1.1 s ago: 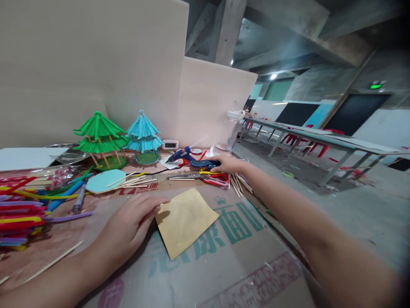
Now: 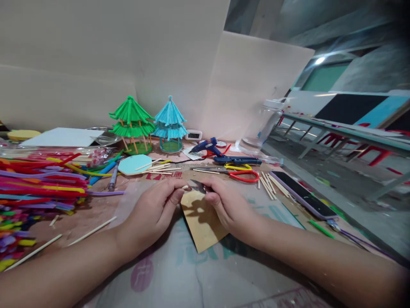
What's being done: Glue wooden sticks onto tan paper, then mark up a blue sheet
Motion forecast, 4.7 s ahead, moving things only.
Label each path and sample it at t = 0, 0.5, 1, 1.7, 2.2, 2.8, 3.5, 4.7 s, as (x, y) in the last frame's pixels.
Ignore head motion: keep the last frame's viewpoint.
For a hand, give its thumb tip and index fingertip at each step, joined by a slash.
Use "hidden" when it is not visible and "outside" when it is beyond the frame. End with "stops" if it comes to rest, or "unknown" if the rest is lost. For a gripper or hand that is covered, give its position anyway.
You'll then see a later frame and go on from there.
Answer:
short wooden stick: (185, 187) (189, 195) (189, 193) (188, 198) (181, 196) (234, 181) (207, 199) (216, 197)
small pink utility knife: (202, 187) (201, 196) (206, 189) (200, 196) (211, 178) (221, 185) stops
left hand: (181, 189)/(189, 192) (185, 196)/(192, 199) (185, 194)/(192, 197) (185, 196)/(189, 200) (181, 177)/(182, 188) (199, 216)/(199, 197) (199, 234)/(203, 208) (193, 218)/(195, 211)
right hand: (203, 191)/(193, 186) (201, 204)/(194, 199) (206, 193)/(198, 191) (200, 200)/(193, 200) (217, 177)/(211, 172) (235, 171)/(226, 190) (197, 205)/(201, 217) (207, 193)/(208, 211)

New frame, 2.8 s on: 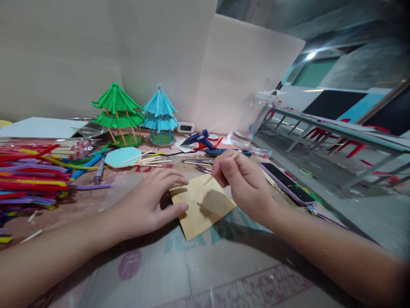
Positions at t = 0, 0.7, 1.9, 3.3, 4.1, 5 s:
short wooden stick: (222, 169) (196, 189) (204, 187) (191, 200) (190, 199) (197, 182)
tan square of sandpaper: (201, 205) (196, 213) stops
left hand: (188, 205)/(189, 188) (189, 223)/(193, 198) (183, 208)/(185, 202) (182, 220)/(182, 204) (182, 219)/(182, 203) (182, 197)/(184, 198)
right hand: (222, 159)/(214, 179) (186, 196)/(191, 207) (195, 182)/(197, 200) (184, 197)/(187, 208) (183, 198)/(186, 208) (197, 171)/(202, 178)

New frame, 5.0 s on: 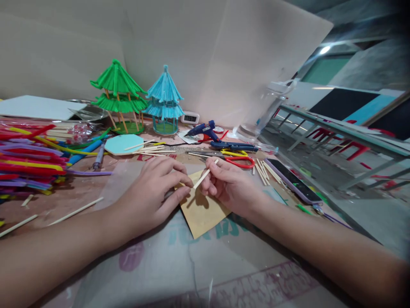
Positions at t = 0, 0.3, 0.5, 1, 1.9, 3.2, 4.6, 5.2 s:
short wooden stick: (205, 175) (203, 177) (204, 177) (206, 176) (198, 195) (197, 189) (237, 241) (261, 265)
left hand: (189, 189)/(190, 191) (189, 188)/(194, 193) (192, 191)/(194, 195) (193, 193)/(193, 200) (187, 189)/(186, 191) (187, 198)/(185, 197) (183, 195)/(184, 193) (182, 194)/(182, 194)
right hand: (206, 162)/(210, 170) (205, 165)/(207, 173) (205, 166)/(207, 172) (208, 165)/(205, 174) (196, 186)/(194, 200) (190, 193)/(195, 198) (236, 247)/(242, 253) (270, 279)/(267, 281)

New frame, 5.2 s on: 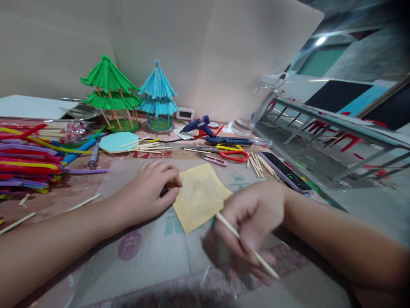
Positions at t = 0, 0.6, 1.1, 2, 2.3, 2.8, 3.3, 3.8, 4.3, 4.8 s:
short wooden stick: (247, 246) (199, 189) (198, 185) (198, 178) (204, 164) (199, 170) (200, 169) (200, 171) (202, 164) (193, 167)
tan square of sandpaper: (199, 196) (197, 197) (197, 197) (197, 197) (197, 198) (197, 197) (197, 197) (201, 207) (203, 210) (202, 211)
left hand: (177, 188)/(177, 188) (182, 196)/(181, 188) (184, 200)/(180, 189) (183, 199)/(180, 189) (184, 198)/(181, 184) (185, 182)/(186, 186) (184, 183)/(187, 189) (191, 211)/(187, 191) (192, 207)/(183, 201) (190, 206)/(182, 201)
right hand: (252, 256)/(253, 260) (188, 192)/(195, 198) (190, 196)/(193, 201) (192, 186)/(194, 191) (200, 156)/(203, 163) (199, 162)/(199, 168) (199, 163)/(198, 169) (195, 172)/(196, 176) (195, 168)/(196, 172) (190, 170)/(191, 173)

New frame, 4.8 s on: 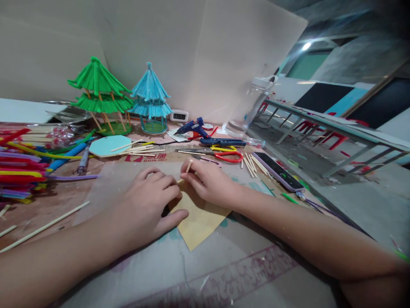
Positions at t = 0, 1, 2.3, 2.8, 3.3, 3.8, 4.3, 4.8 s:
short wooden stick: (188, 169) (197, 176) (202, 165) (194, 173) (194, 173) (196, 173) (205, 170) (191, 181)
tan square of sandpaper: (198, 214) (197, 210) (199, 202) (198, 206) stops
left hand: (186, 210)/(178, 205) (181, 208)/(174, 206) (181, 207)/(175, 200) (179, 187)/(182, 189) (180, 189)/(182, 192) (179, 188)/(184, 192) (181, 193)/(183, 193) (182, 204)/(181, 191)
right hand: (185, 173)/(186, 176) (191, 179)/(195, 184) (195, 163)/(200, 167) (194, 166)/(195, 172) (193, 168)/(196, 174) (197, 170)/(195, 174) (202, 162)/(199, 174) (187, 184)/(188, 192)

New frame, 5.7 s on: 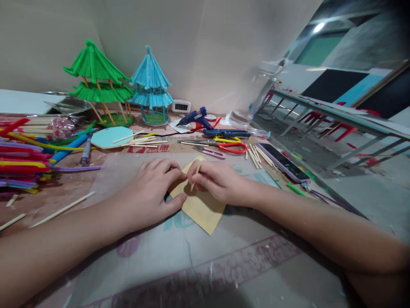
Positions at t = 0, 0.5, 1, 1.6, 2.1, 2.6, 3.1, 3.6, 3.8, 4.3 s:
short wooden stick: (195, 176) (200, 159) (195, 173) (204, 152) (195, 163) stops
left hand: (186, 194)/(185, 183) (185, 192)/(185, 180) (183, 192)/(186, 184) (183, 192)/(184, 178) (184, 175)/(184, 179) (180, 173)/(184, 181) (179, 172)/(181, 185) (182, 177)/(181, 186) (182, 177)/(183, 187) (179, 174)/(184, 184)
right hand: (193, 168)/(194, 176) (197, 164)/(196, 172) (194, 175)/(192, 181) (199, 150)/(201, 154) (198, 156)/(201, 160) stops

